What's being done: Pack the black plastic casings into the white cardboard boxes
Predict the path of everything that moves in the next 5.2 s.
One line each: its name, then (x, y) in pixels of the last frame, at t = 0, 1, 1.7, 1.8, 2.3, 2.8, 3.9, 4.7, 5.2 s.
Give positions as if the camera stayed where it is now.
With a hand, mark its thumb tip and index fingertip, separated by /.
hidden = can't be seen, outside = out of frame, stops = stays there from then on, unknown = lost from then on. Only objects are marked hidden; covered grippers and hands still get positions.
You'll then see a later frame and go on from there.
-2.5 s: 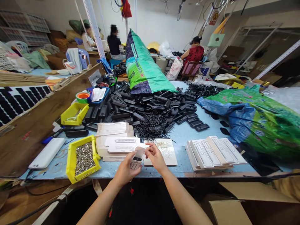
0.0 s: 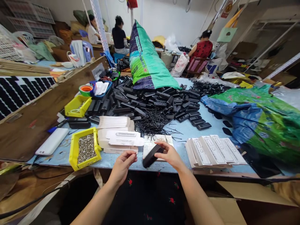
white cardboard box: (125, 138) (125, 138) (125, 138) (125, 138) (125, 138) (125, 138) (125, 138) (122, 135) (132, 163)
black plastic casing: (153, 156) (158, 153) (159, 160) (161, 158) (161, 149) (159, 146) (158, 151) (169, 145) (156, 142)
left hand: (136, 155)/(135, 154) (145, 161)/(141, 160) (87, 136)/(87, 135) (88, 149)/(90, 149) (127, 150)/(127, 151) (145, 154)/(140, 150) (145, 158)/(140, 163) (123, 141)/(125, 131) (136, 163)/(141, 159)
right hand: (155, 152)/(155, 143) (164, 145)/(165, 144) (159, 150)/(160, 148) (162, 150)/(164, 149) (157, 145)/(160, 144) (164, 138)/(164, 138) (163, 143)/(163, 143) (170, 137)/(173, 137) (145, 148)/(144, 139)

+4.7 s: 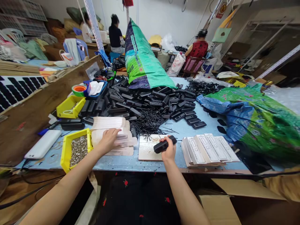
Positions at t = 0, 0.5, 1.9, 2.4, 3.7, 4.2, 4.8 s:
white cardboard box: (117, 136) (126, 164) (116, 155) (135, 156) (133, 154) (136, 162) hidden
black plastic casing: (165, 144) (151, 143) (148, 150) (136, 154) hidden hidden hidden
left hand: (119, 142)/(120, 132) (131, 164)/(136, 160) (108, 153)/(112, 148) (138, 162)/(134, 147) (137, 159)/(131, 141) (134, 154)/(129, 141) (84, 149)/(85, 153)
right hand: (166, 137)/(168, 137) (140, 148)/(138, 140) (148, 150)/(154, 139) (171, 137)/(168, 139) (135, 152)/(132, 146) (135, 170)/(143, 145) (167, 120)/(166, 111)

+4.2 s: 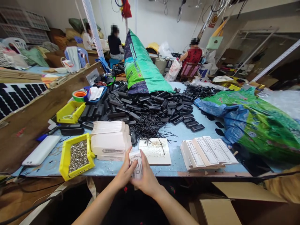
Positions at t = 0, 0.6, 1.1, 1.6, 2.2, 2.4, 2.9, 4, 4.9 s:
white cardboard box: (110, 148) (110, 148) (110, 148) (110, 148) (110, 148) (110, 148) (115, 152) (130, 176) (125, 159)
black plastic casing: hidden hidden (161, 109) (173, 156) (159, 153) (156, 153) (161, 151) (160, 151) (148, 154)
left hand: (135, 158)/(129, 145) (83, 154)/(84, 157) (98, 155)/(95, 155) (139, 158)/(137, 158) (148, 160)/(143, 156) (142, 161)/(139, 156) (111, 159)/(114, 158) (141, 172)/(131, 146) (121, 156)/(126, 152)
right hand: (135, 175)/(143, 148) (166, 123)/(165, 115) (160, 111)/(156, 112) (176, 148)/(176, 141) (171, 142)/(167, 141) (169, 145)/(165, 146) (165, 141)/(168, 140) (137, 164)/(131, 158) (147, 162)/(149, 148)

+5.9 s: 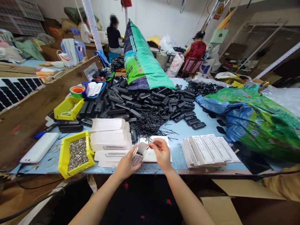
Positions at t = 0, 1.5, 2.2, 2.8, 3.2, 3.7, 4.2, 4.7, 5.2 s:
black plastic casing: hidden hidden hidden (168, 128) (161, 147) (156, 153) (155, 156) (158, 154) (157, 156)
left hand: (140, 163)/(136, 144) (145, 158)/(133, 141) (86, 151)/(85, 153) (99, 159)/(99, 156) (140, 158)/(140, 156) (142, 160)/(136, 156) (142, 162)/(135, 162) (144, 159)/(144, 162) (145, 165)/(147, 167)
right hand: (152, 144)/(152, 139) (134, 168)/(136, 149) (202, 131)/(202, 126) (172, 128)/(172, 128) (162, 145)/(159, 141) (161, 147)/(159, 145) (160, 148)/(158, 149) (164, 147)/(162, 147) (161, 148)/(160, 150)

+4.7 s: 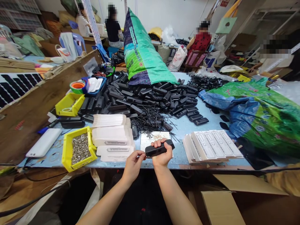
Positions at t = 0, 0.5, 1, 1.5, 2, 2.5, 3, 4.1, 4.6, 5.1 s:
white cardboard box: (114, 153) (114, 153) (114, 153) (114, 153) (114, 153) (111, 160) (110, 160) (116, 162) stops
black plastic casing: (159, 149) (158, 151) (169, 142) (170, 145) (171, 145) (164, 153) (169, 157) (167, 153) (166, 147) (171, 147)
left hand: (145, 154)/(146, 157) (146, 160)/(148, 161) (119, 158)/(120, 148) (117, 159)/(121, 147) (117, 159)/(120, 147) (135, 155)/(136, 152) (138, 150)/(139, 153) (151, 159)/(145, 160) (149, 158)/(142, 153) (132, 157)/(130, 154)
right hand: (165, 142)/(163, 143) (163, 144)/(161, 145) (171, 135)/(170, 138) (165, 140)/(165, 143) (173, 138)/(173, 140) (163, 143)/(163, 145) (168, 147)/(169, 149) (175, 146)/(170, 147) (173, 137)/(168, 141) (171, 140)/(171, 143)

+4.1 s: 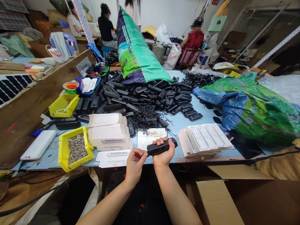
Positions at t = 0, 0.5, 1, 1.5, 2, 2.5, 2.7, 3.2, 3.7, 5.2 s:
white cardboard box: (113, 158) (113, 158) (113, 158) (119, 161) (126, 162) (131, 164) (129, 168) (106, 147) (125, 157) (130, 149)
black plastic casing: (162, 147) (161, 141) (166, 141) (150, 135) (154, 143) (154, 143) (154, 143) (151, 146) (134, 152) hidden
left hand: (147, 153)/(141, 155) (146, 153)/(139, 149) (129, 154)/(128, 151) (117, 162)/(118, 153) (132, 169)/(134, 152) (141, 164)/(131, 140) (141, 163)/(133, 138) (103, 144)/(106, 140) (128, 164)/(125, 149) (133, 146)/(126, 137)
right hand: (169, 139)/(165, 141) (167, 132)/(163, 136) (166, 135)/(166, 138) (145, 140)/(149, 133) (131, 162)/(132, 156) (138, 157)/(131, 149) (137, 157)/(130, 149) (155, 150)/(153, 142) (146, 151)/(144, 138) (128, 160)/(134, 139)

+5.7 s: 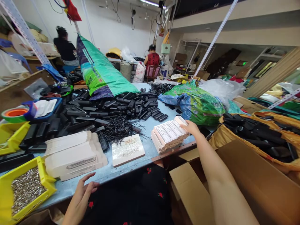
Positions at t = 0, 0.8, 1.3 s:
white cardboard box: (181, 124) (183, 130) (183, 130)
thin black plastic stick: hidden (149, 144) (138, 137)
left hand: (92, 182)/(92, 174) (39, 186)/(35, 182) (37, 184)/(36, 192)
right hand: (182, 124)/(185, 120) (154, 145)/(151, 143) (141, 142)/(139, 138)

